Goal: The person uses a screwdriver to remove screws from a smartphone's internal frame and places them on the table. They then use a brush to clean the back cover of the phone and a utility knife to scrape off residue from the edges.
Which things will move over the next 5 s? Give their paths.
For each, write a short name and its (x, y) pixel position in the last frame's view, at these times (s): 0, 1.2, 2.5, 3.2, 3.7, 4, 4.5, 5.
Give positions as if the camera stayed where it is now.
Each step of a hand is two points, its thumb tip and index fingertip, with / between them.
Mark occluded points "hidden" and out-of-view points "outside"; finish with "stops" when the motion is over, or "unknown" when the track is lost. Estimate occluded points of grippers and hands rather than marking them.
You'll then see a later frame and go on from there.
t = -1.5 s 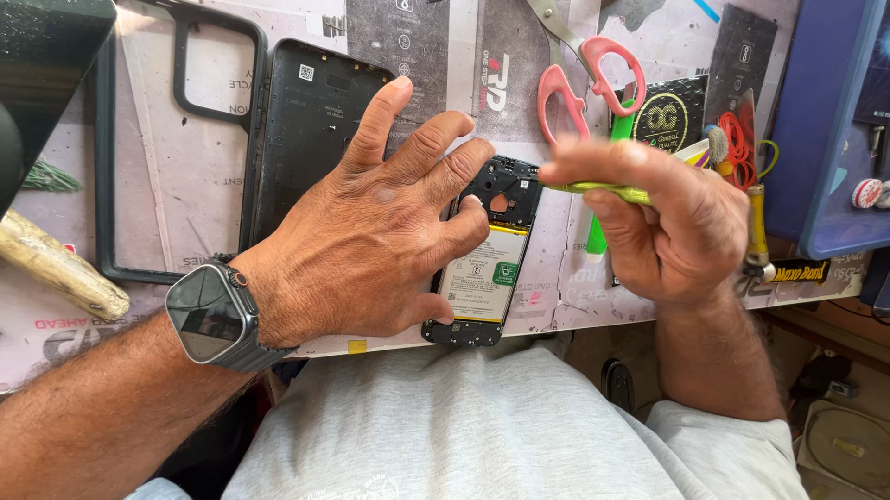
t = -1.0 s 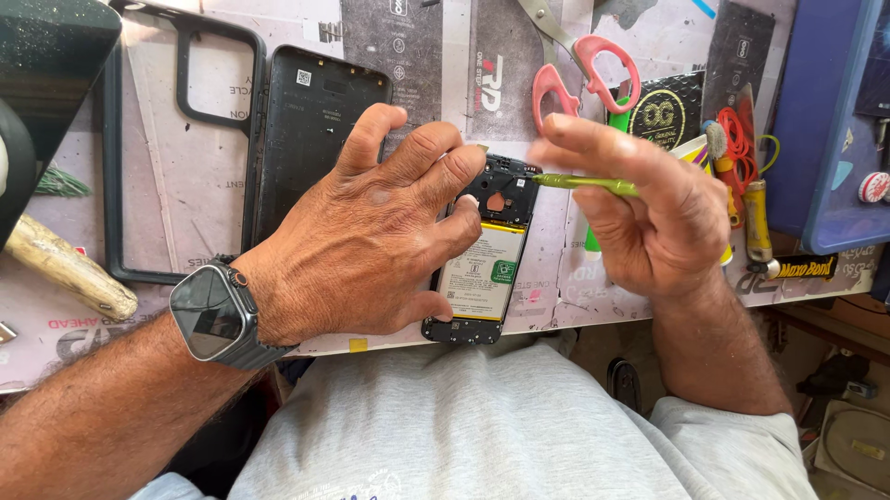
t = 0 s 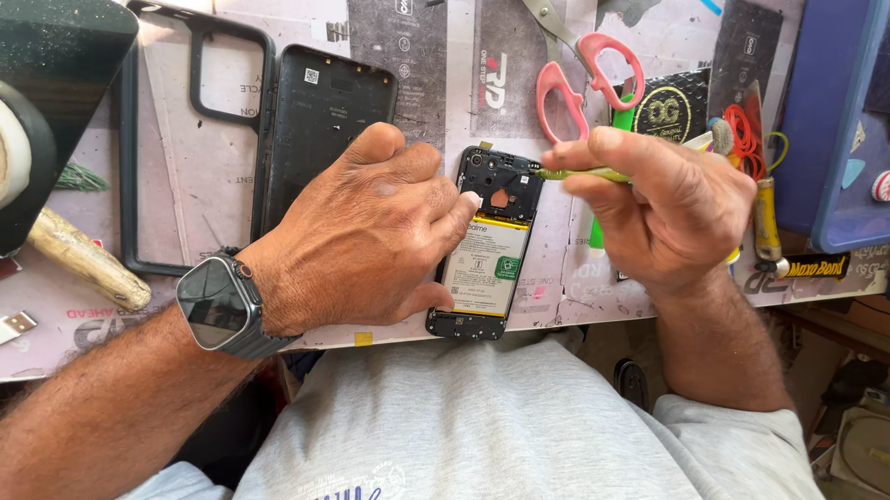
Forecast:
green precision screwdriver: (587, 174) (592, 174) (391, 59) (452, 90) (475, 99) (485, 105) (506, 122) (569, 124)
left hand: (434, 304)/(462, 199) (437, 307)/(458, 195) outside (339, 138)/(329, 101) (357, 139)/(353, 130) (380, 162)/(359, 120) (388, 158)/(357, 148) (407, 183)/(363, 173)
right hand: (568, 180)/(597, 123) (560, 179)/(595, 136) (355, 73)/outside (427, 83)/outside (442, 100)/(507, 7) (456, 100)/(532, 10) (473, 115)/(566, 14) (544, 119)/outside

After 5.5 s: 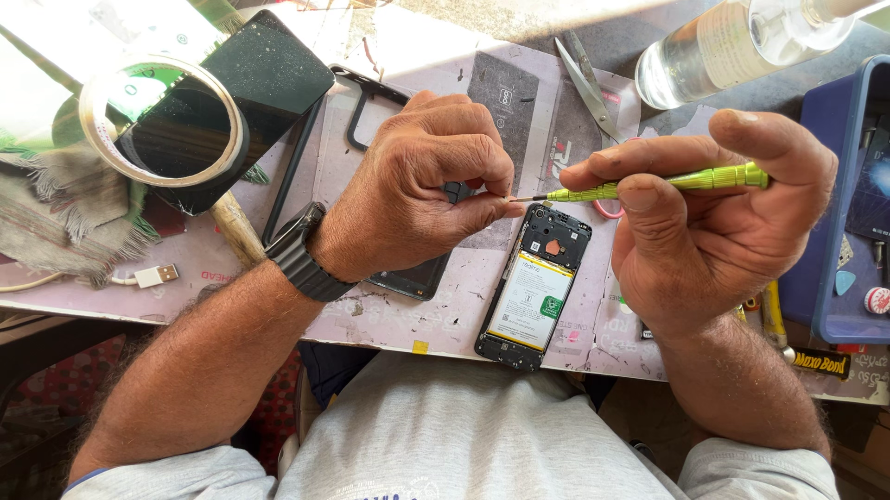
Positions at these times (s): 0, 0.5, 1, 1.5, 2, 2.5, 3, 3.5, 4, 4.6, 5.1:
green precision screwdriver: (654, 185) (648, 181) (645, 199) (669, 233) (656, 242) (649, 227) (643, 222) (617, 220) (605, 206) (608, 203) (621, 214)
left hand: (523, 219)/(498, 204) (525, 224)/(499, 206) (526, 217)/(501, 205) (512, 271)/(523, 225) (504, 309)/(517, 254) (507, 299)/(521, 248) (505, 304)/(515, 251) (495, 291)/(519, 249) (491, 299)/(515, 252) (492, 299)/(514, 253) (494, 306)/(515, 253)
right hand: (640, 190)/(724, 129) (627, 184)/(714, 131) (620, 194)/(714, 134) (656, 236)/(730, 189) (641, 232)/(664, 215) (629, 217)/(630, 211) (624, 220)/(647, 189) (601, 232)/(628, 192) (612, 221)/(620, 189) (619, 210)/(622, 178) (607, 231)/(626, 184)

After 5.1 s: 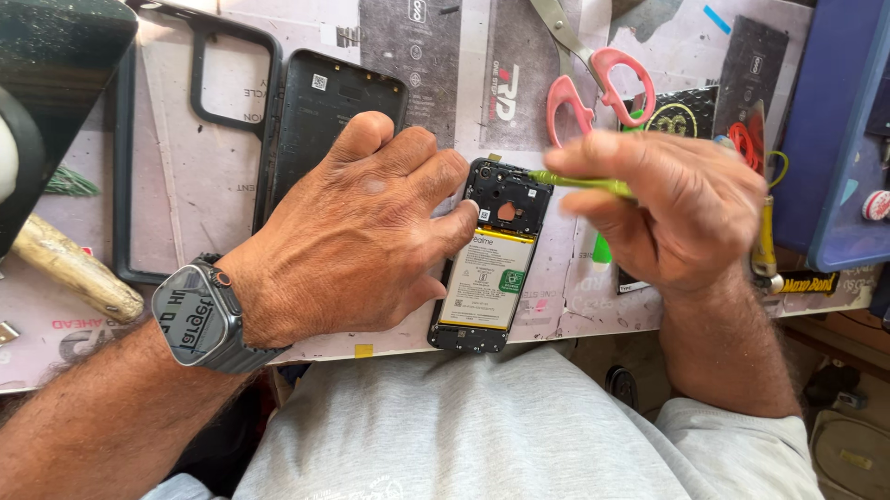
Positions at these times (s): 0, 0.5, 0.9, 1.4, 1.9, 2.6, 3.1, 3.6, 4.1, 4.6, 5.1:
green precision screwdriver: (584, 182) (584, 186) (593, 195) (600, 193) (593, 178) (596, 183) (620, 154) (617, 187) (560, 213) (610, 199) (657, 201)
black phone back cover: (323, 125) (323, 125) (323, 125) (323, 125) (323, 125) (323, 125) (323, 125) (323, 125) (323, 125) (323, 125) (356, 160)
left hand: (432, 291)/(451, 223) (430, 297)/(456, 226) (434, 300)/(458, 233) (435, 300)/(471, 227) (438, 296)/(473, 225) (434, 299)/(467, 228) (436, 299)/(466, 224) (433, 316)/(459, 233) (439, 363)/(455, 307) (345, 332)/(335, 325) (286, 337)/(288, 328)
right hand: (565, 202)/(592, 140) (565, 200)/(609, 140) (572, 195)/(607, 149) (573, 188)/(589, 158) (564, 175)/(601, 134) (565, 179)/(593, 127) (596, 162)/(657, 84) (586, 193)/(587, 174) (547, 227)/(544, 171) (577, 198)/(581, 183) (593, 200)/(614, 180)

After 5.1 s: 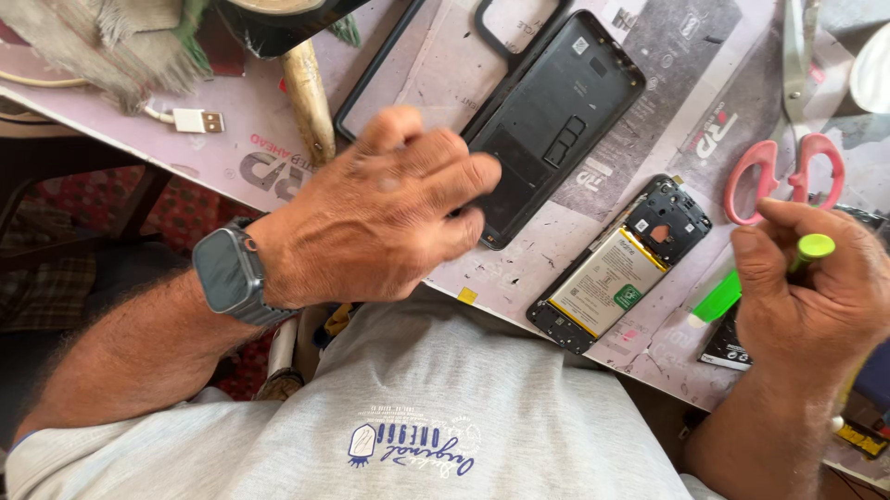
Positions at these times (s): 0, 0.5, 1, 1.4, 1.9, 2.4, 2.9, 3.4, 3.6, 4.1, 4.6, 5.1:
green precision screwdriver: (811, 251) (779, 250) (776, 251) (771, 246) (760, 245) (763, 236) (768, 239) (771, 232) (773, 231) (769, 238) (781, 242) (776, 233)
black phone back cover: (549, 131) (537, 140) (528, 131) (543, 128) (542, 129) (548, 171) stops
clear phone case with black rim: (445, 56) (445, 56) (445, 56) (445, 56) (445, 56) (445, 56) (465, 50) (438, 70) (443, 58) (461, 61) stops
left hand: (458, 231)/(465, 225) (455, 250)/(465, 235) (456, 250)/(464, 238) (458, 258)/(468, 243) (466, 253)/(471, 243) (473, 223)/(449, 198) (433, 163)/(415, 158) (336, 102)/(328, 116) (359, 113)/(336, 126) (443, 63)/outside unknown
right hand: (745, 234)/(770, 225) (710, 224)/(744, 214) (706, 228)/(743, 205) (700, 227)/(738, 198) (694, 226)/(731, 198) (696, 215)/(730, 198) (700, 213)/(736, 196) (703, 204)/(740, 192) (703, 203)/(741, 192) (703, 210)/(738, 193) (711, 208)/(750, 198) (706, 206)/(747, 189)

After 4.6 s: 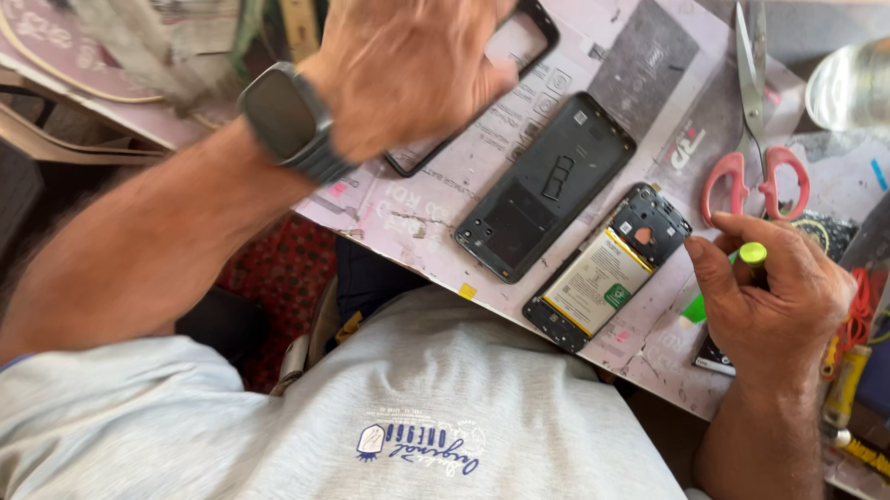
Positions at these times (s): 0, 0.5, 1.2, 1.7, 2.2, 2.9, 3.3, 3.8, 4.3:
green precision screwdriver: (751, 260) (726, 250) (804, 245) (681, 227) (733, 211) (790, 249) (784, 280) (678, 288) (674, 310)
opened smartphone with exposed battery: (608, 268) (608, 268) (608, 268) (634, 264) (644, 273) (658, 305) (654, 284) (681, 271) (652, 279)
right hand: (691, 233)/(723, 224) (686, 231)/(720, 216) (781, 237)/(779, 232) (686, 249)/(700, 206) (707, 238)/(728, 220) (755, 253)/(751, 264) (811, 259)/(796, 265) (682, 309)/(719, 289) (717, 269)/(719, 223)

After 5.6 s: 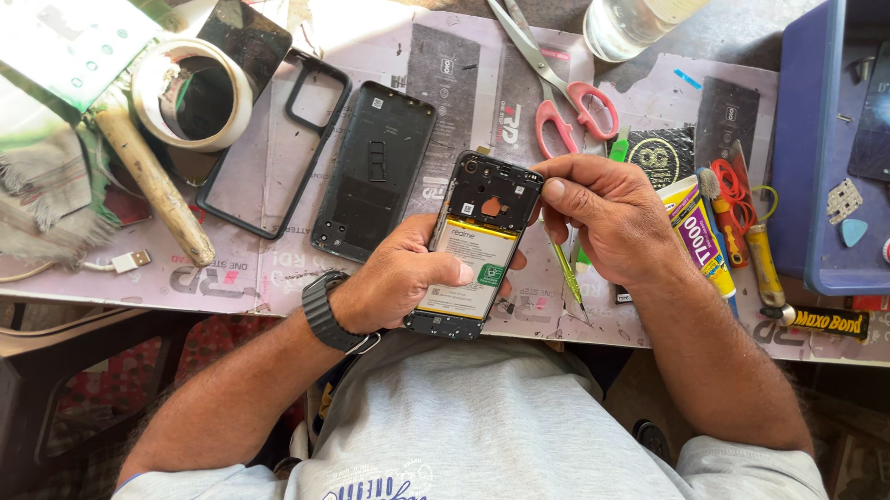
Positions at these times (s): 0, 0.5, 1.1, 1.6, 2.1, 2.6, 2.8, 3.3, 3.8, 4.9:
opened smartphone with exposed battery: (476, 246) (482, 253) (477, 258) (467, 270) (469, 277) (471, 278) (465, 269) (492, 265) (473, 269) (514, 278)
black phone back cover: (374, 172) (374, 172) (374, 172) (374, 172) (374, 172) (374, 172) (374, 172) (378, 184) (393, 91) (467, 168)
small brush with orange-red handle: (722, 211) (722, 211) (722, 211) hidden hidden hidden hidden hidden hidden (717, 233)
left hand: (462, 275)/(504, 233) (456, 303)/(514, 223) (452, 320)/(506, 219) (467, 295)/(508, 258) (472, 292)/(497, 257) (468, 296)/(493, 254) (467, 294)/(491, 264) (493, 269)/(495, 254) (475, 261)/(454, 243) (439, 131)/(510, 133)
right hand: (552, 187)/(528, 180) (542, 181)/(523, 169) (528, 181)/(518, 167) (555, 160)/(566, 156) (368, 191)/(361, 136) (377, 180)/(382, 144) (386, 114)/(392, 85) (386, 109)/(391, 78) (489, 17)/(506, 43) (747, 297)/(753, 283)

